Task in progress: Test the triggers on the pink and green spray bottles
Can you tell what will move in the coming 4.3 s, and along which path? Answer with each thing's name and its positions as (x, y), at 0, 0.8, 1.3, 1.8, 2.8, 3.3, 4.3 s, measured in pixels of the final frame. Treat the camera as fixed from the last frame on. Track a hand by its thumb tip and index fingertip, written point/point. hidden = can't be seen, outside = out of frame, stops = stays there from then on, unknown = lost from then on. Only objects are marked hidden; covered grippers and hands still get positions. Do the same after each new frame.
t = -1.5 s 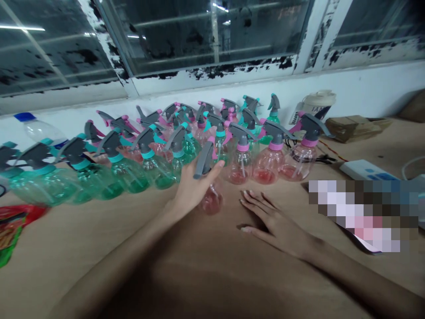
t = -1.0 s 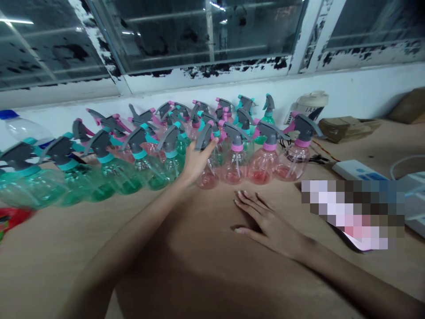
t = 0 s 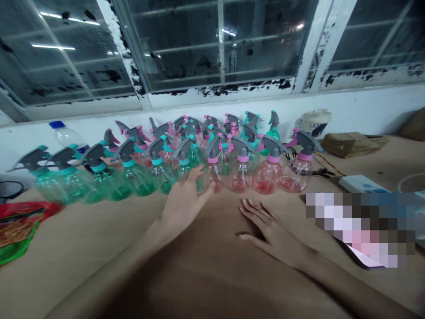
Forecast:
pink spray bottle: (241, 167) (239, 165) (223, 204) (221, 206) (232, 214) (227, 214) (225, 215)
left hand: (213, 183)/(206, 165) (254, 173)/(252, 162) (227, 207)/(222, 203) (218, 205)/(204, 196) (259, 218)/(248, 179) (233, 199)/(243, 188) (241, 194)/(239, 203)

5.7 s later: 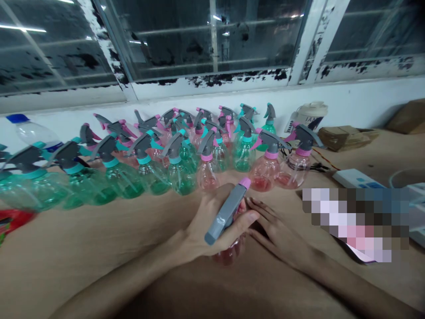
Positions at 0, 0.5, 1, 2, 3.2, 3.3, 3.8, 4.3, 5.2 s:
pink spray bottle: (227, 231) (229, 226) (228, 228) (229, 231) (223, 227) (223, 226) (221, 229) (226, 228) (237, 167)
left hand: (254, 212)/(245, 214) (250, 212)/(253, 203) (251, 209)/(247, 212) (249, 211)/(251, 205) unknown
right hand: (248, 230)/(242, 207) (248, 230)/(241, 207) (249, 227)/(240, 210) (255, 221)/(249, 211) (253, 222)/(248, 209) (253, 222)/(247, 209) (252, 222)/(247, 208) (251, 223)/(245, 209) (265, 194)/(268, 190)

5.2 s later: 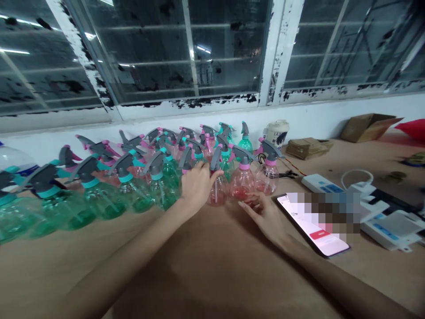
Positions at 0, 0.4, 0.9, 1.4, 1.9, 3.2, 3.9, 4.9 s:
pink spray bottle: (243, 175) (243, 175) (243, 175) (242, 174) (247, 181) (220, 240) (195, 238) (193, 237)
left hand: (222, 170)/(208, 171) (220, 166)/(207, 156) (220, 166)/(210, 150) (216, 165)/(207, 151) (214, 182)/(208, 165) (227, 245)/(219, 214) (206, 235)/(208, 223) (211, 238)/(211, 199)
right hand: (243, 204)/(246, 200) (252, 194)/(257, 189) (245, 184)/(255, 169) (239, 178)/(247, 164) (242, 185)/(253, 175) (202, 263)/(224, 232) (228, 248)/(227, 226) (232, 222)/(236, 215)

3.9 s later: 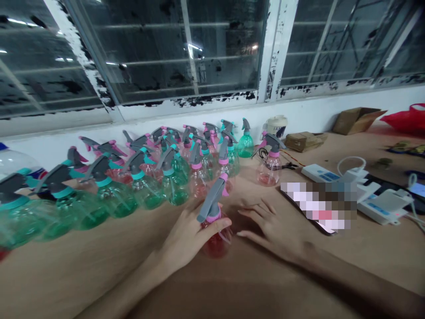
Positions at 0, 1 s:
left hand: (225, 220)/(224, 210) (231, 221)/(226, 188)
right hand: (242, 233)/(238, 214) (242, 211)/(245, 205)

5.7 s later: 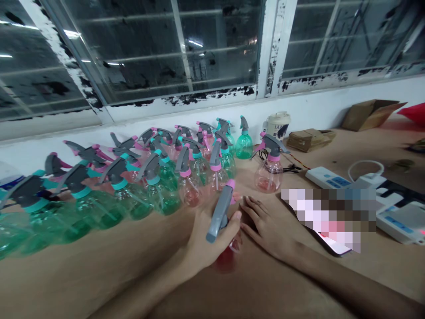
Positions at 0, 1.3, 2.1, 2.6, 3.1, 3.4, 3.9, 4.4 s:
pink spray bottle: (224, 235) (226, 233) (226, 233) (226, 233) (226, 234) (222, 239) (229, 242) (250, 185)
left hand: (237, 212)/(242, 201) (240, 210)/(241, 204) (242, 209)/(241, 214) (241, 212)/(242, 204) (242, 212)/(244, 207) (239, 212)/(240, 220) (253, 234)/(239, 190) (218, 253)/(222, 235)
right hand: (241, 224)/(241, 206) (243, 225)/(241, 206) (244, 226)/(243, 206) (243, 226)/(243, 207) (244, 225)/(243, 206) (252, 237)/(235, 218) (224, 278)/(227, 232) (246, 202)/(252, 180)

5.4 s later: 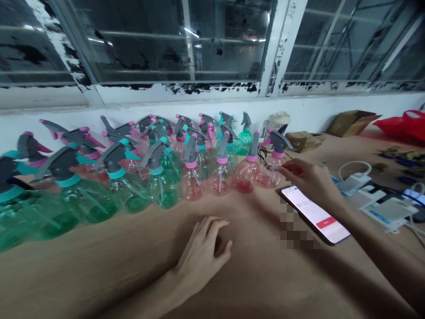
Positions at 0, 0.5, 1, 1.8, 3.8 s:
pink spray bottle: (274, 163) (271, 162) (311, 195) (241, 249) (199, 244)
left hand: (224, 242)/(230, 228) (221, 239)/(227, 225) (222, 232)/(225, 222) (230, 261)/(235, 201) (207, 222)/(205, 234)
right hand: (278, 169)/(281, 171) (271, 154)/(271, 157) (302, 182)/(304, 168) (223, 267)/(234, 233) (235, 226)/(230, 220)

